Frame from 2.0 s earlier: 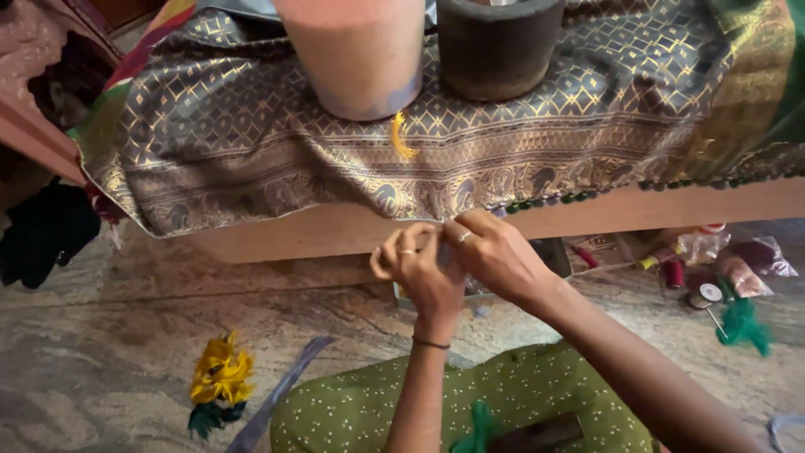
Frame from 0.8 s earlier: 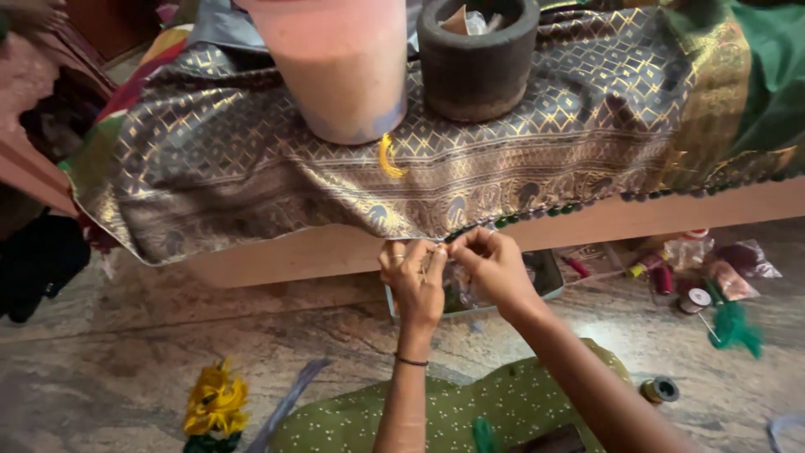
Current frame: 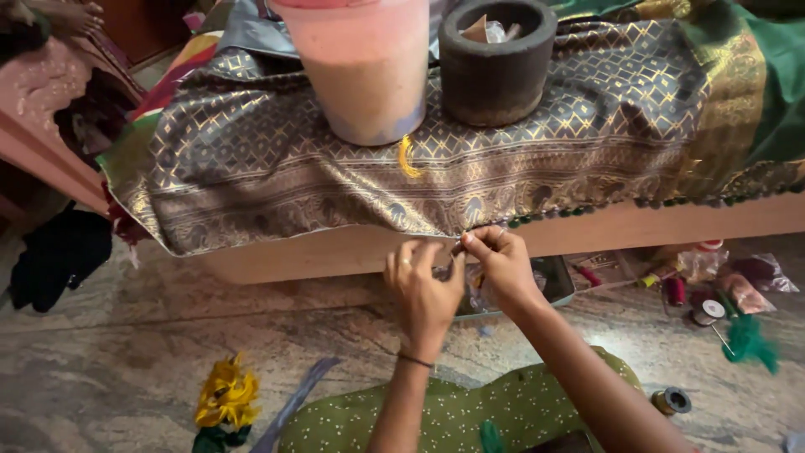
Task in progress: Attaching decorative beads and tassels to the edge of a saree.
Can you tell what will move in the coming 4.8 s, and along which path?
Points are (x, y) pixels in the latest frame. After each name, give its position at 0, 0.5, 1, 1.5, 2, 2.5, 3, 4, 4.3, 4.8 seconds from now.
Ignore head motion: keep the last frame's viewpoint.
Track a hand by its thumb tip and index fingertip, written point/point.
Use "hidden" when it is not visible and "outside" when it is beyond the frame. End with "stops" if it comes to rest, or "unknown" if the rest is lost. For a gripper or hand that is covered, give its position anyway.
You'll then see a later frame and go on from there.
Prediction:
left hand: (461, 257)/(448, 252) (450, 244)/(451, 244) (452, 244)/(449, 240) (461, 245)/(456, 244) (454, 242)/(453, 243) (456, 236)/(454, 241) (461, 240)/(457, 235) (456, 238)/(454, 236) (439, 240)/(438, 240) (453, 242)/(451, 243)
right hand: (466, 235)/(462, 244) (471, 241)/(470, 242) (464, 243)/(463, 240) (468, 250)/(469, 243) (469, 250)/(470, 245) (474, 252)/(474, 253) (472, 238)/(475, 232) (475, 246)/(476, 242) (486, 233)/(487, 232) (476, 243)/(476, 245)

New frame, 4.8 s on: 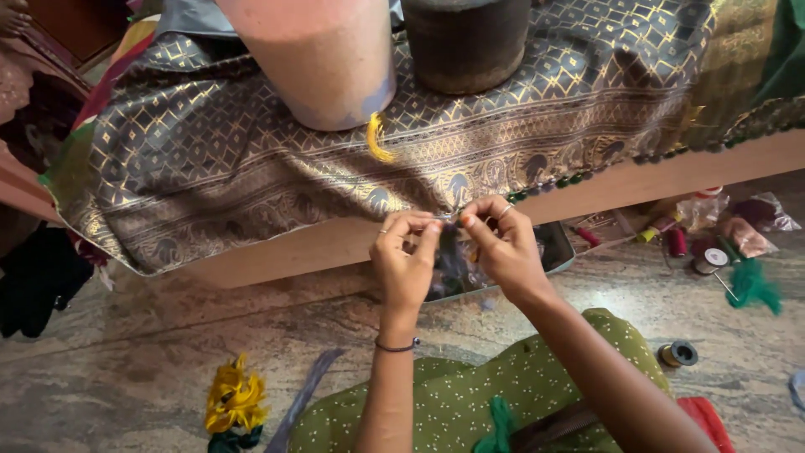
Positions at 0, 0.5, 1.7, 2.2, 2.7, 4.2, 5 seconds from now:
black-handled metal scissors: hidden hidden outside (676, 437) (549, 295) (569, 232) (543, 223)
small grey-lavender thread tassel: (449, 221) (450, 219) (443, 221) (431, 211) (429, 211) (432, 216) (435, 220)
left hand: (436, 223)/(433, 224) (428, 221)/(446, 231) (446, 218)/(437, 231) (420, 221)/(420, 223) (418, 220)/(419, 221) (433, 224)/(443, 222) (437, 228)/(450, 227)
right hand: (460, 221)/(461, 223) (467, 206)/(466, 205) outside outside/(703, 448) (581, 334)/(599, 347) (600, 288)/(624, 256) (578, 266)/(594, 239)

